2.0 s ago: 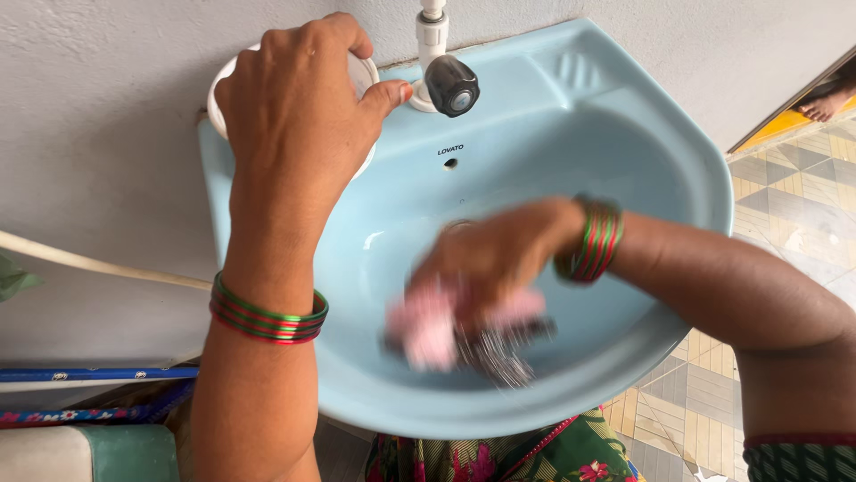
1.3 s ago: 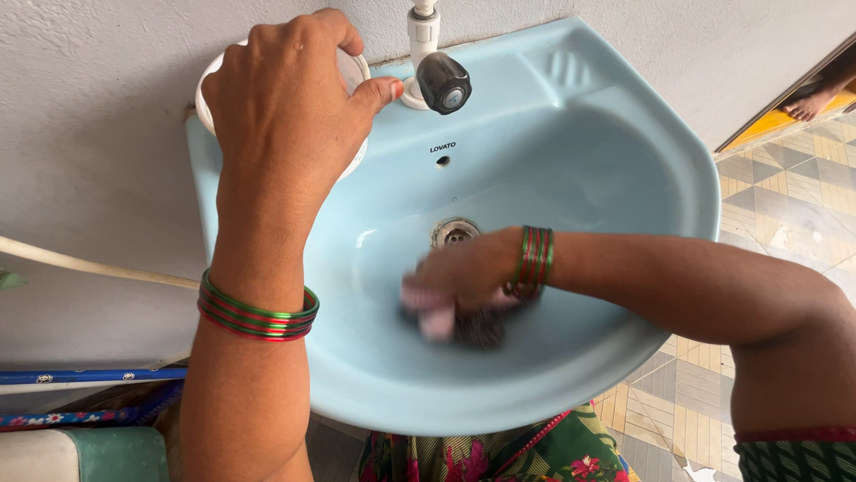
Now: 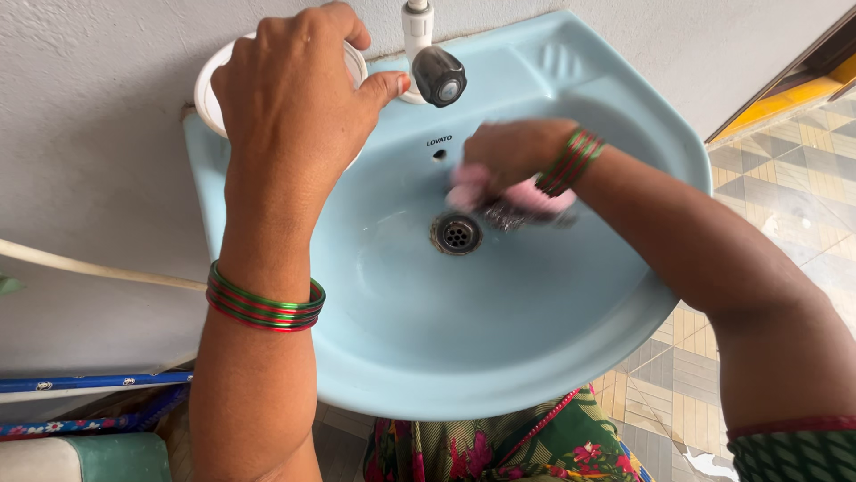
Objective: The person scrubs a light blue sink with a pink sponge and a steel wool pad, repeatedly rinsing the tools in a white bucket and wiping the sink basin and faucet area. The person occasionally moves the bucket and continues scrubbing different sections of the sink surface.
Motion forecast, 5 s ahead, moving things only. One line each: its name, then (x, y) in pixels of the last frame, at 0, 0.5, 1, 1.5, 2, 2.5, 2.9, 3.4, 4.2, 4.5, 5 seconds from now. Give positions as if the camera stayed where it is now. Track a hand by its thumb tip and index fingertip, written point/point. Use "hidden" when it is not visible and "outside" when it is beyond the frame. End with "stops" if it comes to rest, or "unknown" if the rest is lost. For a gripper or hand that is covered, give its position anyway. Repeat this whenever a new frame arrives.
pink sponge with steel wool pad: (506, 199) (521, 174) (531, 170) (555, 108) (532, 103) (523, 137) (450, 139) (568, 33) (557, 60) (519, 131) (512, 83)
left hand: (399, 78)/(355, 44) (397, 82)/(358, 46) (399, 77)/(359, 43) (392, 85)/(358, 50) (386, 85)/(349, 52) (388, 83)/(351, 50) (395, 82)/(356, 49) (392, 91)/(354, 58) (391, 90)/(354, 55) (393, 93)/(357, 59) (394, 97)/(357, 64)
right hand: (481, 188)/(497, 183) (506, 183)/(534, 172) (503, 167)/(510, 150) (548, 106)/(537, 97) (542, 96)/(521, 88) (520, 135)/(515, 132) (435, 143)/(415, 111) (564, 34)/(556, 8) (546, 70)/(532, 46) (523, 130)/(493, 92) (529, 62)/(505, 47)

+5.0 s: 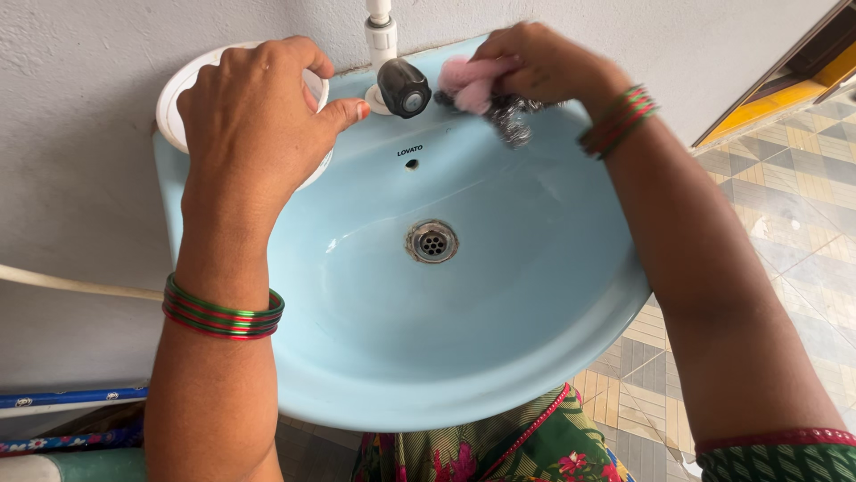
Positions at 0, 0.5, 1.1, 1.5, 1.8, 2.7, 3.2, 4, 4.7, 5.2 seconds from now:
pink sponge with steel wool pad: (487, 94) (496, 124) (484, 159) (468, 149) (511, 125) (455, 148) (455, 149) (521, 122) (465, 121) (544, 49)
right hand: (503, 73)/(479, 59) (499, 111)/(479, 83) (480, 144)/(464, 125) (462, 136)/(461, 124) (503, 109)/(503, 97) (458, 131)/(466, 104) (447, 141)/(461, 110) (501, 101)/(521, 82) (467, 118)/(458, 91) (517, 69)/(509, 45)

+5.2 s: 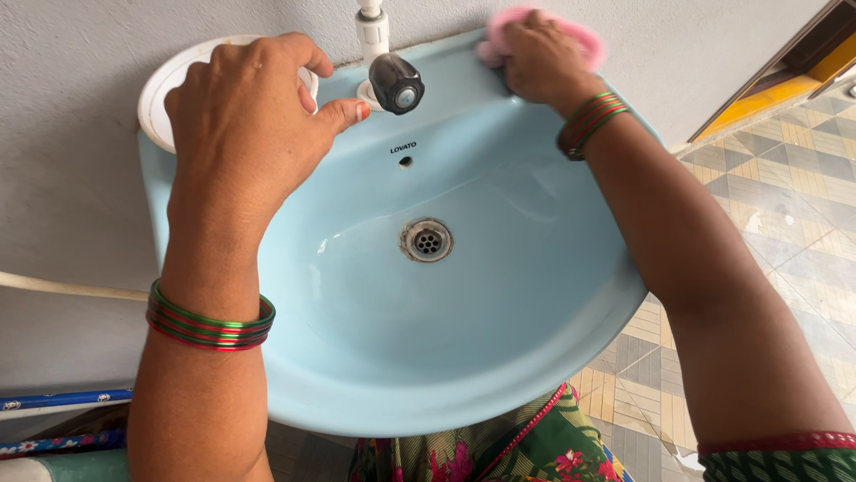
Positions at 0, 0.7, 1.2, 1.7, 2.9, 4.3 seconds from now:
pink sponge with steel wool pad: (538, 47) (449, 109) (450, 121) (454, 120) (491, 86) (455, 120)
small white plastic bucket: (231, 110) (237, 115) (241, 121) (246, 125) (234, 115) (236, 121)
left hand: (365, 111)/(325, 77) (356, 110)/(317, 74) (352, 107)/(316, 76) (344, 100)/(308, 68) (349, 112)/(310, 78) (347, 104)/(307, 75)
right hand: (511, 67)/(502, 43) (466, 107)/(431, 90) (471, 118)/(427, 108) (475, 115)/(431, 102) (517, 77)/(487, 59) (467, 127)/(449, 92)

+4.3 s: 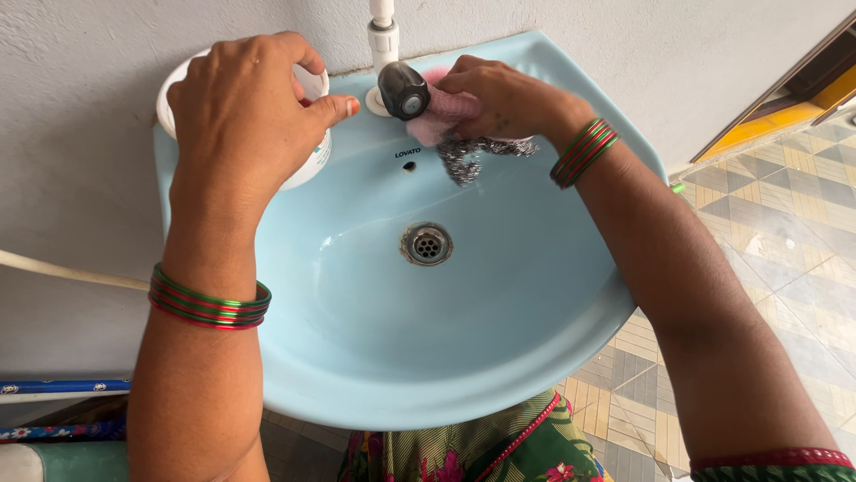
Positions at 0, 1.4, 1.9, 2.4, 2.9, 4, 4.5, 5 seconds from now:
pink sponge with steel wool pad: (457, 125) (478, 118) (508, 63) (492, 79) (487, 103) (278, 138) (263, 227) (330, 107)
small white plastic bucket: (246, 118) (248, 119) (247, 117) (252, 119) (250, 112) (158, 43) (171, 39) (184, 62)
left hand: (353, 105)/(316, 76) (359, 123)/(323, 89) (360, 112)/(324, 79) (349, 113)/(315, 79) (327, 152)/(310, 116) (123, 18)/(118, 13) (134, 16)/(123, 14) (190, 59)/outside
right hand: (469, 132)/(452, 97) (475, 128)/(461, 99) (487, 86)/(483, 54) (495, 95)/(473, 82) (486, 112)/(470, 84) (305, 121)/(257, 94) (278, 222)/(233, 181) (335, 120)/(340, 112)

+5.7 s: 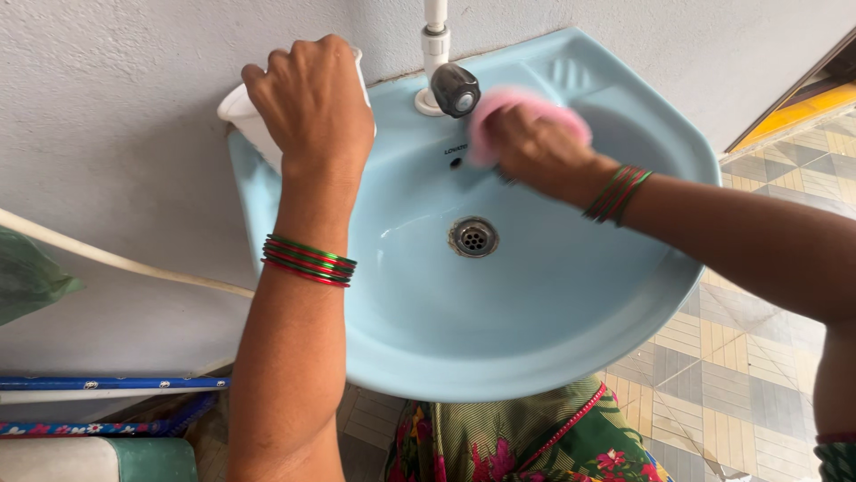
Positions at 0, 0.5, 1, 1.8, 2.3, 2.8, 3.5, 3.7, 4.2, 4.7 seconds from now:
pink sponge with steel wool pad: (519, 129) (483, 150) (438, 170) (453, 164) (489, 148) (529, 63) (522, 98) (513, 108) (523, 83) (521, 79)
small white plastic bucket: (294, 114) (282, 114) (280, 120) (280, 121) (274, 120) stops
left hand: (336, 88)/(334, 81) (326, 111)/(338, 102) (318, 136)/(329, 124) (379, 96)/(345, 53) (392, 96)/(357, 58) (392, 104)/(356, 54) (423, 124)/(395, 72) (425, 127)/(399, 73) (430, 134)/(401, 79) (439, 144)/(415, 92)
right hand: (515, 145)/(500, 120) (479, 161)/(460, 147) (419, 203)/(397, 181) (430, 198)/(418, 169) (472, 175)/(444, 162) (530, 63)/(521, 43) (528, 102)/(524, 65) (517, 111)/(512, 74) (519, 94)/(532, 60) (521, 91)/(527, 60)

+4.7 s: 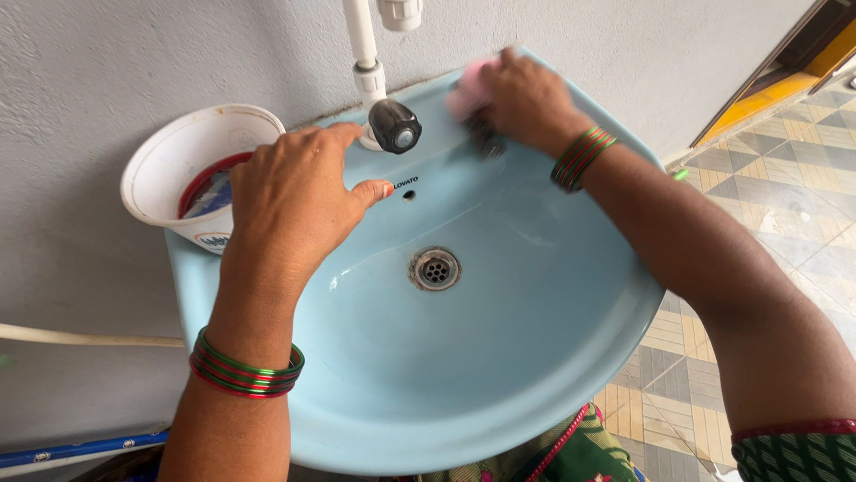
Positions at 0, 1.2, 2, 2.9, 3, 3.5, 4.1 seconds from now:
pink sponge with steel wool pad: (479, 102) (521, 47) (513, 77) (501, 88) (509, 67) (447, 127) (508, 156)
right hand: (481, 115)/(484, 82) (539, 55)/(532, 27) (529, 86)/(507, 70) (515, 94)/(486, 87) (518, 70)/(501, 50) (465, 120)/(426, 110) (503, 159)/(490, 120)

